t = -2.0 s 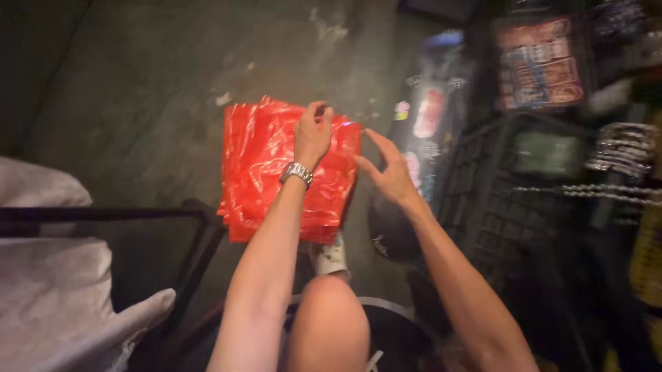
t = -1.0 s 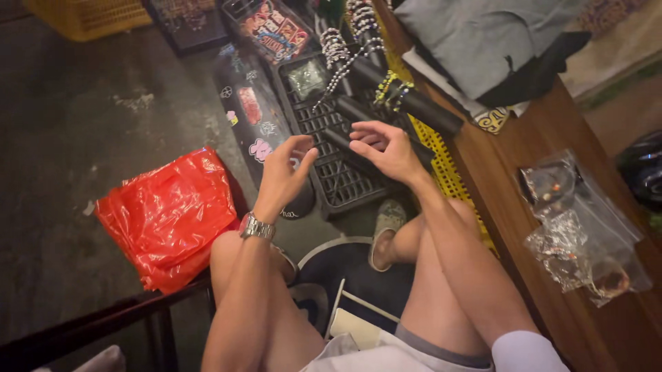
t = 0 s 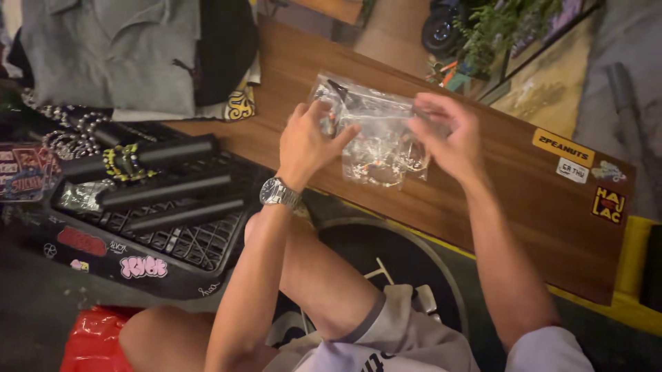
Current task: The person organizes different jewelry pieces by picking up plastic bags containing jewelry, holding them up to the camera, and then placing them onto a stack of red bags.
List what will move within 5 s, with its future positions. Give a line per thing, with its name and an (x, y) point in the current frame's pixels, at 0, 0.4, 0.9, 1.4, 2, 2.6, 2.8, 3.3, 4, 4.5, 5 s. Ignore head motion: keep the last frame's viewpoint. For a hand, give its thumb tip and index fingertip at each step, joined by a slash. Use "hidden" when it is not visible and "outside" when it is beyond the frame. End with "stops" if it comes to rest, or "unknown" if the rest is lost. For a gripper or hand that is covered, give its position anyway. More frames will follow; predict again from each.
clear zip bag with multicolored bead bracelet: (378, 141) (375, 142) (377, 131) (252, 145) (83, 281) (91, 268) (86, 271) (80, 277) (81, 275) (11, 324) outside
left hand: (357, 133)/(328, 114) (359, 150)/(336, 138) (358, 137)/(350, 134) (194, 163)/(189, 130) (49, 330)/(34, 314) (86, 307)/(43, 291) (95, 315)/(35, 294) (90, 322)/(23, 298) (85, 317)/(27, 298) outside outside
right hand: (406, 121)/(419, 94) (414, 139)/(430, 123) (408, 134)/(416, 133) (274, 137)/(260, 115) (84, 261)/(65, 257) (103, 251)/(65, 225) (104, 252)/(64, 224) (105, 254)/(65, 228) (104, 250)/(67, 226) (27, 303)/outside (122, 366)/(106, 365)

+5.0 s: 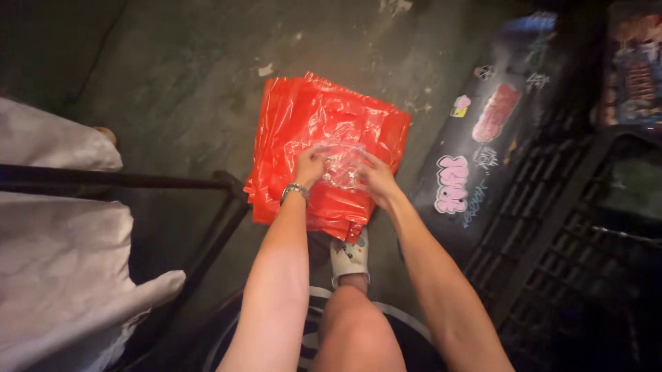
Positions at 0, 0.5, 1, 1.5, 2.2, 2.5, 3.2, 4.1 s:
clear zip bag with multicolored bead bracelet: (341, 165) (327, 160) (336, 151) stops
left hand: (327, 159)/(332, 150) (313, 176)/(301, 151) (316, 159)/(304, 149) (548, 185)/(548, 162) outside outside outside outside
right hand: (356, 169)/(358, 148) (354, 169)/(355, 158) (359, 157)/(364, 150) (640, 252)/(630, 215) outside outside outside outside

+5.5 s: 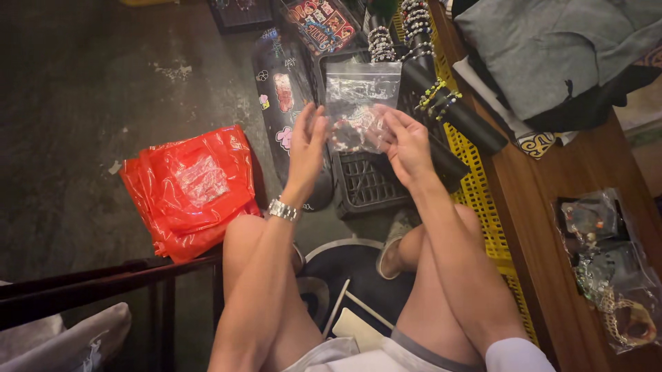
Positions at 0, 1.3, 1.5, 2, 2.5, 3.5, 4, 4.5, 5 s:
clear zip bag with red and white bead bracelet: (361, 107) (355, 113) (356, 112) (355, 112) (266, 73) (207, 182) stops
left hand: (323, 120)/(312, 103) (333, 122)/(342, 110) (333, 122)/(341, 109) (332, 122)/(338, 108) (238, 84)/(233, 65) (195, 200)/(191, 197) (189, 186)/(178, 187) (275, 94)/(275, 89) (377, 152)/(378, 145)
right hand: (387, 115)/(380, 108) (380, 121)/(369, 113) (382, 120)/(370, 111) (381, 119)/(370, 111) (292, 84)/(284, 78) (219, 182)/(222, 179) (221, 164)/(226, 165) (329, 79)/(323, 82) (424, 146)/(421, 142)

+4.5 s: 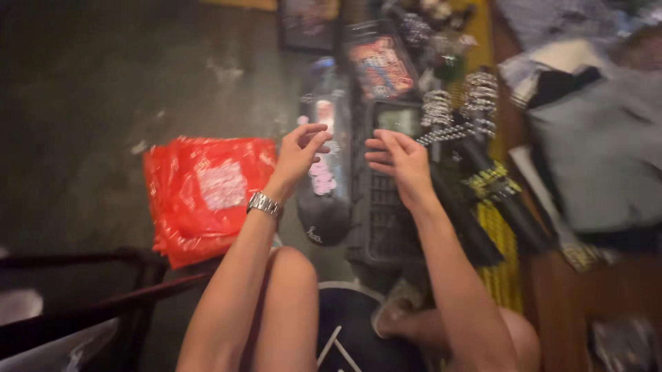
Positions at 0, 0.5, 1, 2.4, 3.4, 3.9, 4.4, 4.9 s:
left hand: (327, 132)/(326, 126) (412, 215)/(414, 207) (408, 216)/(408, 208) (437, 223)/(437, 214) outside outside outside (640, 321)/(641, 303)
right hand: (385, 134)/(376, 133) (462, 223)/(458, 216) (444, 225)/(443, 219) (478, 235)/(476, 228) outside outside outside outside

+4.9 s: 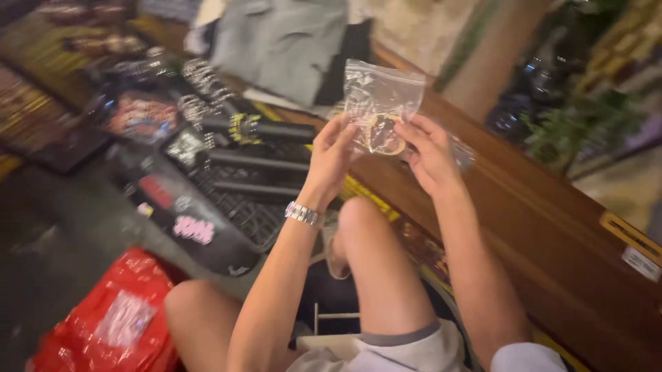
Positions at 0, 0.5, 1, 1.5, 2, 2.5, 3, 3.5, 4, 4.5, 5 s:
clear zip bag with tan bracelets: (381, 109) (163, 171) (133, 207) (204, 226) (193, 205) (192, 221) (207, 218) (206, 219) (208, 219) (175, 195) (135, 239)
left hand: (357, 124)/(355, 112) (151, 200)/(148, 183) (118, 234)/(119, 218) (184, 244)/(192, 226) (202, 225)/(195, 211) (181, 228)/(204, 217) (183, 224)/(215, 214) (183, 223)/(216, 215) (185, 223)/(212, 215) (151, 205)/(156, 204) (119, 251)/(121, 251)
right hand: (394, 126)/(401, 117) (191, 173)/(191, 160) (161, 200)/(162, 188) (225, 222)/(223, 209) (208, 235)/(203, 203) (221, 200)/(221, 183) (222, 204)/(210, 206) (219, 206)/(207, 207) (225, 203)/(213, 205) (193, 181)/(181, 186) (145, 228)/(139, 234)

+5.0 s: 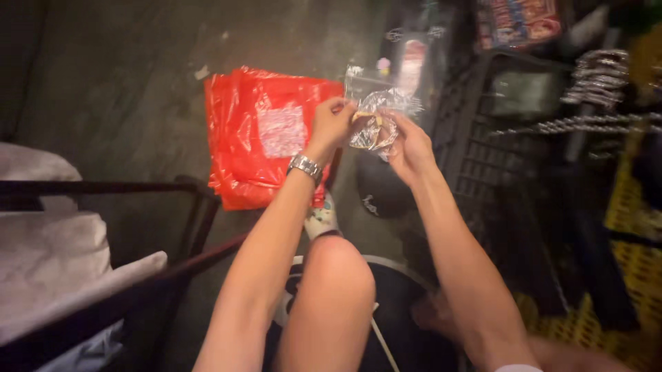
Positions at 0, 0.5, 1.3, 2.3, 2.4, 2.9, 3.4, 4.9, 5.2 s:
clear zip bag with tan bracelets: (379, 114) (298, 138) (291, 139) stops
small zip bag with dark and silver bead bracelet: hidden hidden hidden outside outside outside outside (584, 236) (485, 201)
left hand: (356, 104)/(355, 103) (277, 133)/(278, 133) (305, 106)/(304, 102) (521, 263)/(522, 249) (529, 270)/(530, 255) outside outside (570, 248)/(576, 242) (461, 205)/(474, 202)
right hand: (394, 115)/(382, 110) (305, 144)/(306, 138) (335, 124)/(343, 116) (560, 281)/(564, 265) (559, 280)/(565, 265) outside outside (631, 297)/(627, 274) (509, 241)/(511, 218)

